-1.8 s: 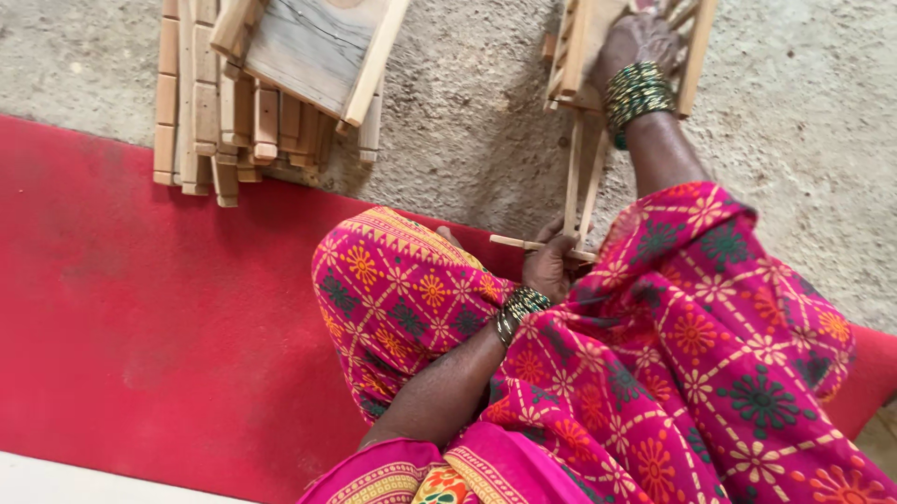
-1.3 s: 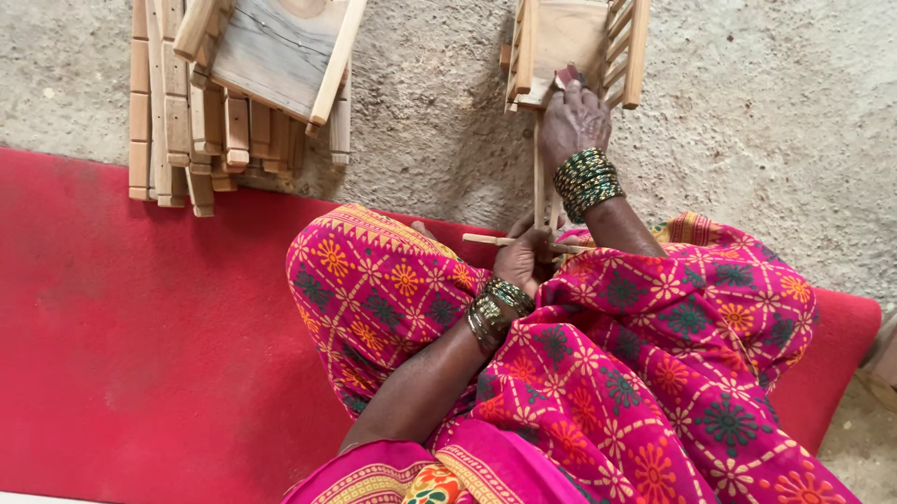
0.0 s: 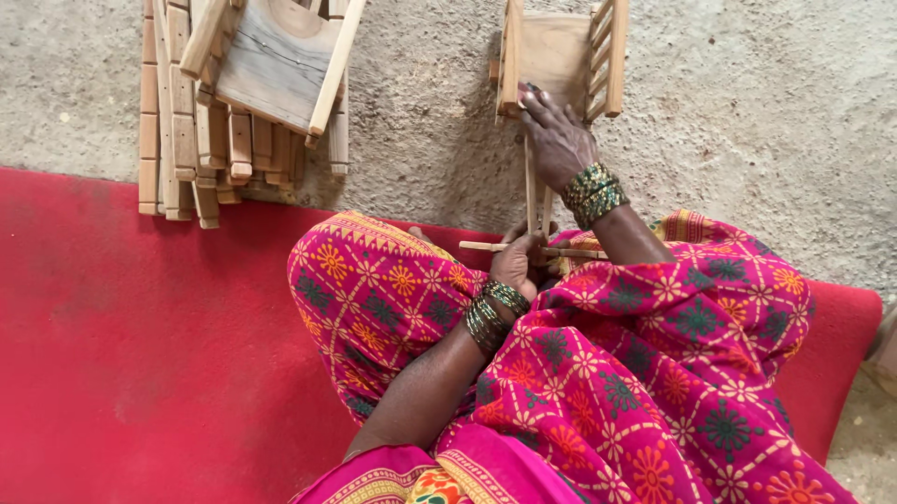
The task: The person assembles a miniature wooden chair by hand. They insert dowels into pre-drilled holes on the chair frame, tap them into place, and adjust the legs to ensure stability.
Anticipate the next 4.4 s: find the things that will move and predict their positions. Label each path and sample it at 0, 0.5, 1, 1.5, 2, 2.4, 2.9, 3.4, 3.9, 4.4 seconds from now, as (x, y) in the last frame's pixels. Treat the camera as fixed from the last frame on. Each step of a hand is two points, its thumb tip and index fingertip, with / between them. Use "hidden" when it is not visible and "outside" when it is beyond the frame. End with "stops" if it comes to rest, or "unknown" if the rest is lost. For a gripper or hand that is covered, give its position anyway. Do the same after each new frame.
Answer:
small reddish sandpaper piece: (526, 95) (527, 110) (516, 118) (546, 116) (532, 96) (528, 99) (522, 132) (521, 121) (515, 167) (511, 223)
left hand: (540, 231)/(539, 216) (536, 229)/(532, 211) (536, 224)/(533, 207) (536, 219)/(536, 200) (537, 226)/(537, 206) (539, 228)/(537, 212) (535, 223)/(532, 207) (531, 222)/(527, 207) (515, 203)/(530, 197) (479, 190)/(524, 190)
right hand: (539, 132)/(516, 101) (540, 156)/(524, 124) (538, 161)/(522, 126) (556, 150)/(552, 123) (542, 89)/(546, 89) (525, 88)/(525, 85) (528, 139)/(522, 130) (530, 116)/(534, 121) (524, 170)/(516, 168) (530, 232)/(524, 223)

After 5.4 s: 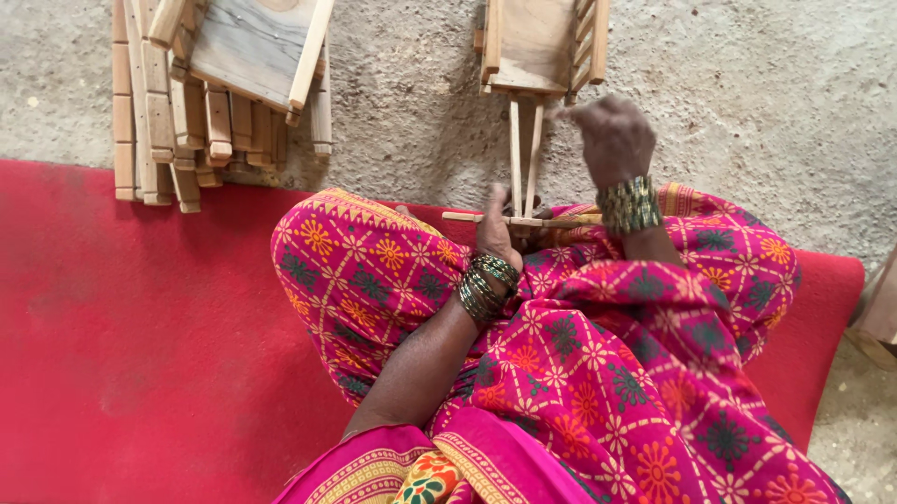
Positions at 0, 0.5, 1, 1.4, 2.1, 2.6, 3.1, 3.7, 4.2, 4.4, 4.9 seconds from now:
miniature wooden cart frame: (535, 45) (537, 49) (540, 48) (535, 38) (564, 42) (563, 68) (558, 102) (525, 103) (550, 96) (549, 94) (550, 82)
small reddish sandpaper piece: (559, 115) (538, 116) (499, 101) (518, 63) (536, 109) (712, 81) (697, 79) (530, 12) (694, 69) (683, 102) (503, 104)
left hand: (495, 186)/(526, 191) (514, 197)/(526, 194) (514, 197)/(532, 194) (515, 197)/(527, 192) (506, 179)/(509, 157) (450, 134)/(451, 117) (407, 79)/(413, 94) (401, 80)/(408, 97) (396, 70)/(400, 91) (393, 53)/(391, 82) (383, 31)/(395, 77)
right hand: (572, 107)/(565, 111) (546, 106)/(548, 108) (499, 102)/(505, 102) (523, 55)/(528, 59) (545, 109)/(542, 105) (710, 95)/(714, 95) (699, 93)/(713, 75) (552, 12)/(549, 8) (702, 72)/(702, 67) (694, 116)/(696, 104) (526, 119)/(514, 98)

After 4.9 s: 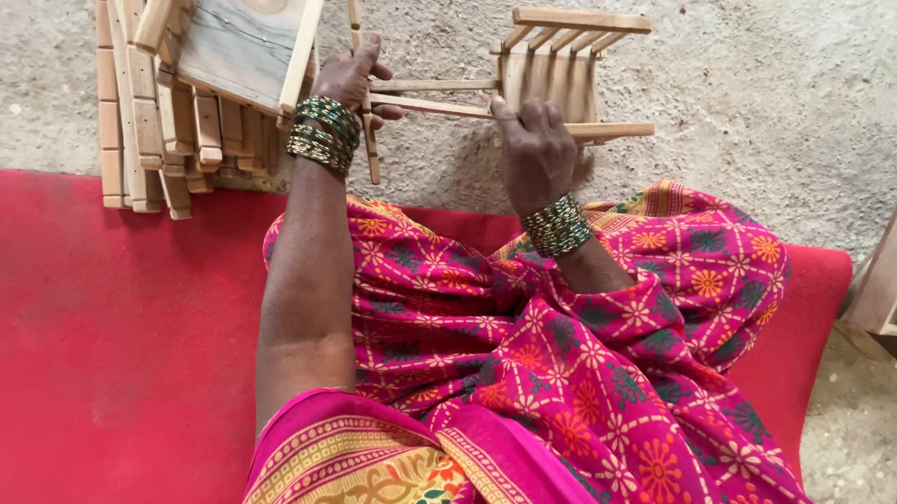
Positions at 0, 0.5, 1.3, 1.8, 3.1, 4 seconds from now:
miniature wooden cart frame: (541, 81) (541, 87) (541, 90) (543, 90) (542, 95) (557, 65)
small reddish sandpaper piece: (495, 104) (527, 113) (560, 120) (662, 89) (571, 111) hidden
left hand: (373, 32)/(385, 78) (371, 34)/(382, 78) (370, 38)/(380, 78) (374, 39)/(382, 78) (383, 31)/(388, 63) (393, 24)/(399, 23)
right hand: (519, 119)/(506, 98) (545, 119)/(539, 102) (579, 144)/(569, 122) (672, 98)/(668, 88) (580, 103)/(582, 103) (552, 123)/(546, 120)

